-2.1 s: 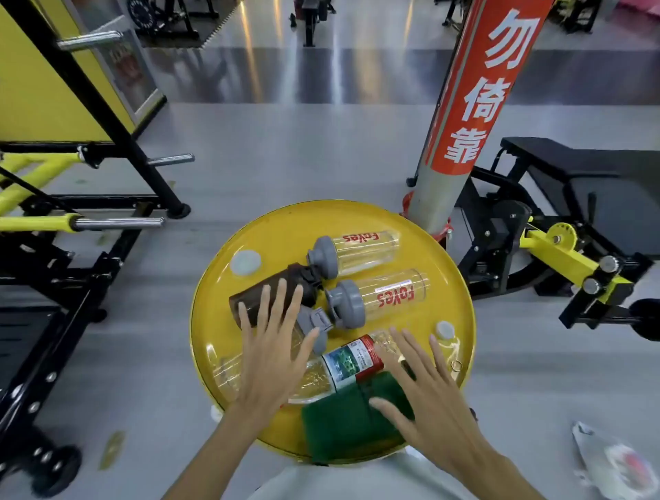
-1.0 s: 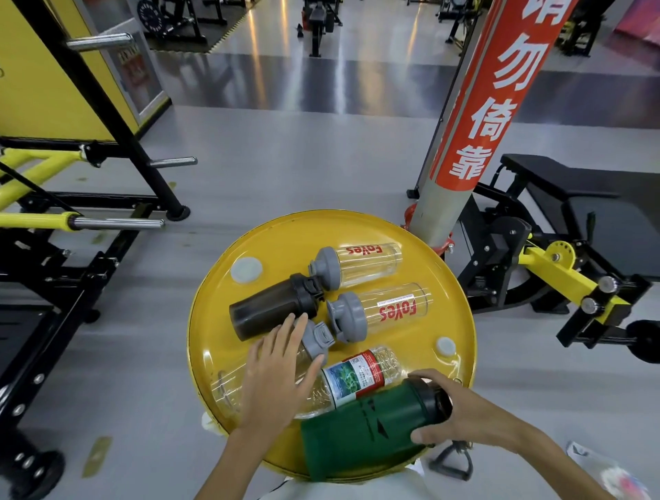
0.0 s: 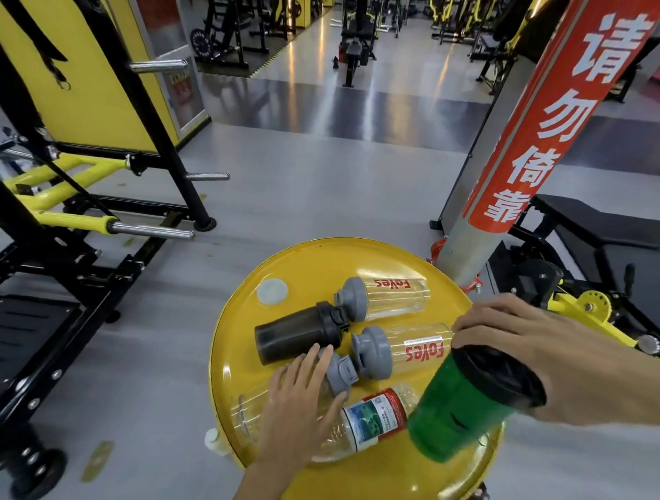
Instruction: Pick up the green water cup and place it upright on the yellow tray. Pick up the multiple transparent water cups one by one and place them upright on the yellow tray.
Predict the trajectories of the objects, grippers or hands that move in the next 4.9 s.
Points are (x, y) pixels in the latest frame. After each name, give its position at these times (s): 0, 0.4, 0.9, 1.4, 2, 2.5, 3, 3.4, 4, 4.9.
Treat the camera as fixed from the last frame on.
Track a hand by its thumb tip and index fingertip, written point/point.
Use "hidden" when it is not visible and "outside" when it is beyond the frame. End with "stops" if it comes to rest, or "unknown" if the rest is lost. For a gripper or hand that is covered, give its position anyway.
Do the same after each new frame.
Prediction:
green shaker cup with black lid: (469, 402) (430, 241) (384, 235) (389, 239) (385, 233) stops
clear shaker cup with grey lid: (289, 400) (289, 400) (289, 400) (289, 400) (289, 400) (289, 400) (289, 400) (289, 400) (301, 382) (324, 231)
left hand: (347, 393)/(329, 349) (346, 392)/(330, 349) (347, 391)/(330, 353) (351, 399)/(334, 358) (350, 395)/(331, 350) (351, 392)/(332, 345) (354, 404)/(332, 346) (355, 408)/(330, 355) (343, 410)/(334, 335) (333, 235)/(313, 205)
right hand: (504, 431)/(447, 348) (467, 243)/(420, 199) (402, 224)/(365, 205) (398, 224)/(376, 208) (384, 232)/(381, 192) (377, 232)/(382, 180) (400, 374)/(374, 318) (403, 370)/(377, 320) (401, 370)/(377, 318) (400, 358)/(375, 314)

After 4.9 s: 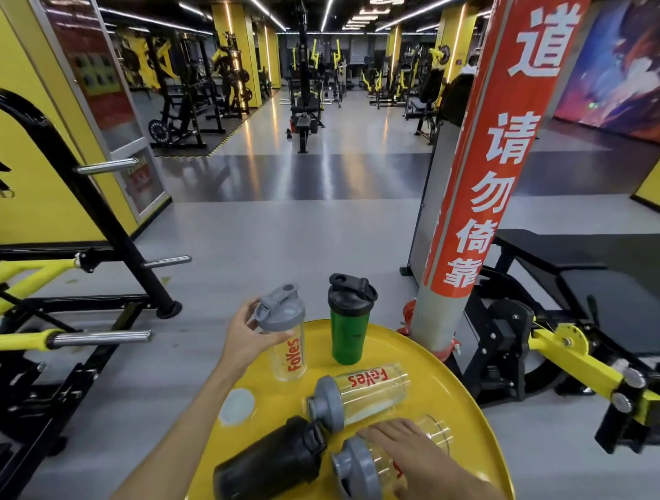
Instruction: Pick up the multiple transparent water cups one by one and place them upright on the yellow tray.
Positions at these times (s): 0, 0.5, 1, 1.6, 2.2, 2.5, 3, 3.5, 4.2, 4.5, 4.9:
clear shaker cup with grey lid: (284, 332) (297, 338) stops
black shaker cup: (270, 462) (270, 462) (270, 462) (274, 460) (240, 424) (224, 367) (239, 368) stops
left hand: (293, 338)/(269, 305) (305, 352)/(286, 309) (300, 369)/(270, 316) (310, 477)/(281, 406) (269, 452)/(237, 394) (243, 384)/(216, 353) (252, 385)/(230, 356) (256, 390)/(232, 361) (272, 456)/(250, 420) (270, 463)/(261, 424) (273, 461)/(262, 425)
right hand: (390, 474)/(353, 421) (399, 485)/(357, 427) (398, 485)/(358, 424) (394, 488)/(356, 426) (394, 487)/(357, 425) (395, 487)/(356, 424) (396, 488)/(356, 426) (393, 487)/(353, 426) (362, 416)/(349, 374) (361, 421)/(339, 363) (364, 415)/(342, 366)

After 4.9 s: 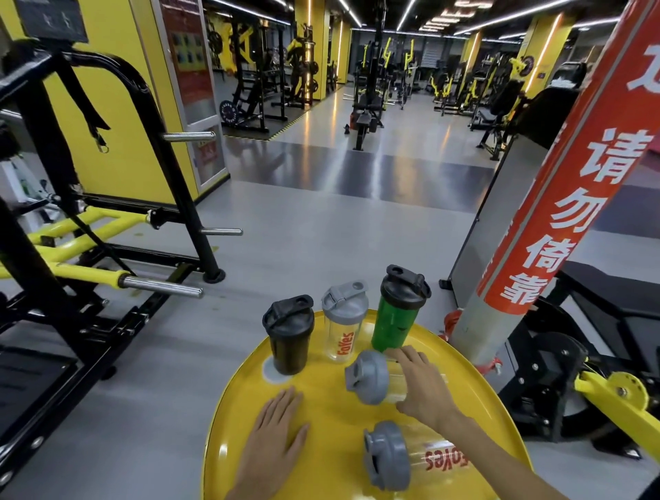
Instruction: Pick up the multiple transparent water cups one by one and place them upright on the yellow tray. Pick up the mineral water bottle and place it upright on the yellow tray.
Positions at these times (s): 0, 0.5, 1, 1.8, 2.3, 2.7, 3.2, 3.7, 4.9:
clear shaker cup with grey lid: (392, 378) (432, 354) stops
clear shaker cup with grey lid: (421, 455) (421, 455) (421, 455) (421, 451) (398, 411) (374, 374) (373, 365) stops
left hand: (309, 423)/(300, 390) (307, 424)/(301, 391) (307, 424)/(299, 391) (305, 426)/(298, 393) (306, 425)/(299, 393) (305, 424)/(299, 393) (305, 423)/(299, 391) (305, 425)/(299, 394) (318, 494)/(310, 451)
right hand: (399, 404)/(385, 353) (421, 380)/(437, 341) (424, 385)/(439, 350) (417, 494)/(392, 409) (403, 454)/(393, 383) (363, 399)/(378, 350) (365, 389)/(382, 349) (367, 403)/(386, 371) outside

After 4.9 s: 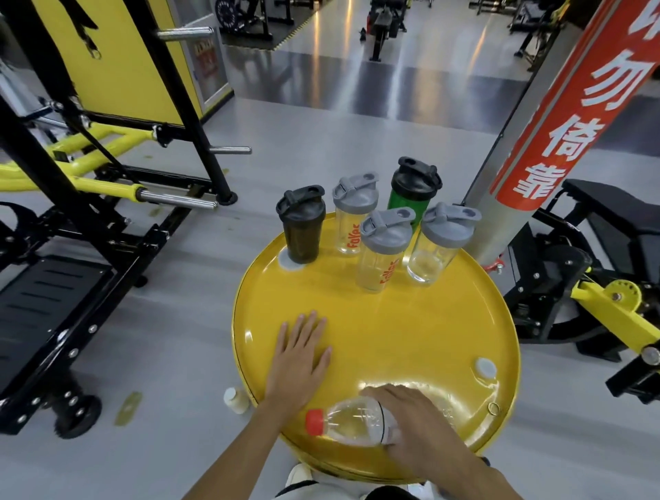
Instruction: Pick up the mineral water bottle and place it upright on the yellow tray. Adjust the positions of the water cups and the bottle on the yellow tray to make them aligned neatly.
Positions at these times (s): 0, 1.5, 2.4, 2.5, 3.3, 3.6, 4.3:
clear shaker cup with grey lid: (438, 243) (438, 243) (440, 240) (440, 240) (439, 244) (452, 246) (459, 248)
mineral water bottle with red cap: (377, 421) (307, 257) (315, 260) stops
left hand: (329, 347)/(322, 318) (323, 341)/(307, 321) (331, 329)/(322, 307) (339, 316)/(332, 294) (336, 228)/(329, 234) stops
right hand: (389, 435)/(357, 384) (300, 287)/(317, 251) (412, 254)/(447, 232) (412, 254)/(448, 230) (415, 259)/(447, 234) (430, 261)/(458, 237) (518, 209)/(536, 178)

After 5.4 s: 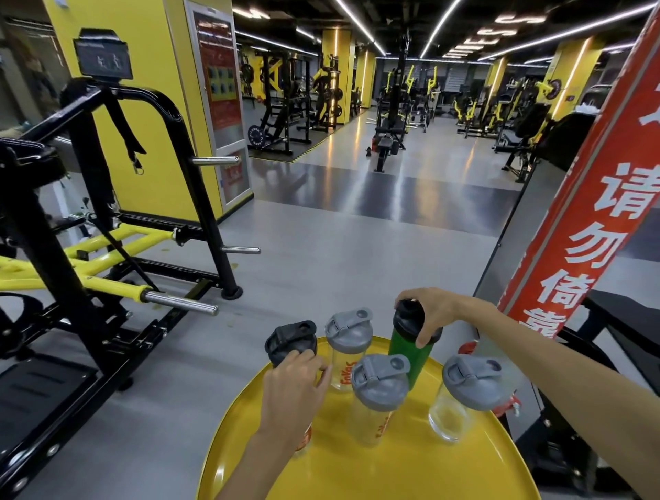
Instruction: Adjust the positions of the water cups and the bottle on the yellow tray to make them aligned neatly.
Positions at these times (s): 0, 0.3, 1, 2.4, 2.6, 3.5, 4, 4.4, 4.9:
green shaker cup with black lid: (412, 342) (415, 346) (421, 353) hidden (446, 351) stops
clear shaker cup with grey lid: (348, 348) (348, 348) (348, 348) (348, 348) (348, 348) (350, 347) (390, 343) (394, 346) (394, 348)
right hand: (416, 346)/(398, 308) (408, 340)/(399, 301) (399, 308)/(427, 300) unknown

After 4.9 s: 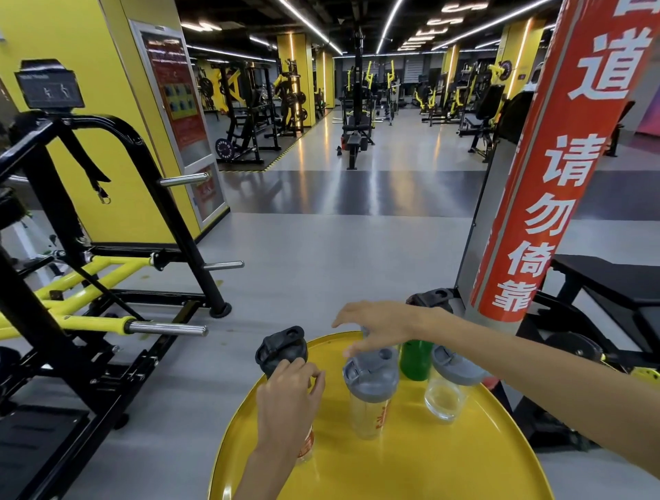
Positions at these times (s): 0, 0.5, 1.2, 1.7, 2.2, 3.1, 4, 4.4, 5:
black shaker cup: (283, 354) (283, 354) (283, 354) (283, 354) (283, 354) (283, 354) (283, 354) (286, 368) (296, 363)
clear shaker cup with grey lid: (370, 391) (367, 393) (404, 391) (404, 394) (399, 395) (406, 389) stops
mineral water bottle with red cap: (299, 424) (299, 424) (299, 424) (299, 424) (299, 424) (291, 416) (353, 399) (358, 398) (364, 396)
left hand: (326, 380)/(316, 389) (324, 380)/(312, 390) (324, 378)/(315, 387) (323, 378)/(314, 387) (321, 371)/(317, 376) (267, 346)/(283, 339) (281, 361)/(289, 355) (292, 363)/(283, 340) (307, 375)/(293, 333)
right hand: (341, 353)/(333, 322) (377, 416)/(333, 366) (425, 399)/(379, 368) (427, 409)/(378, 373) (417, 413)/(362, 364) (276, 437)/(278, 385) (344, 412)/(347, 376) (352, 395)/(347, 366) (358, 389)/(342, 353)

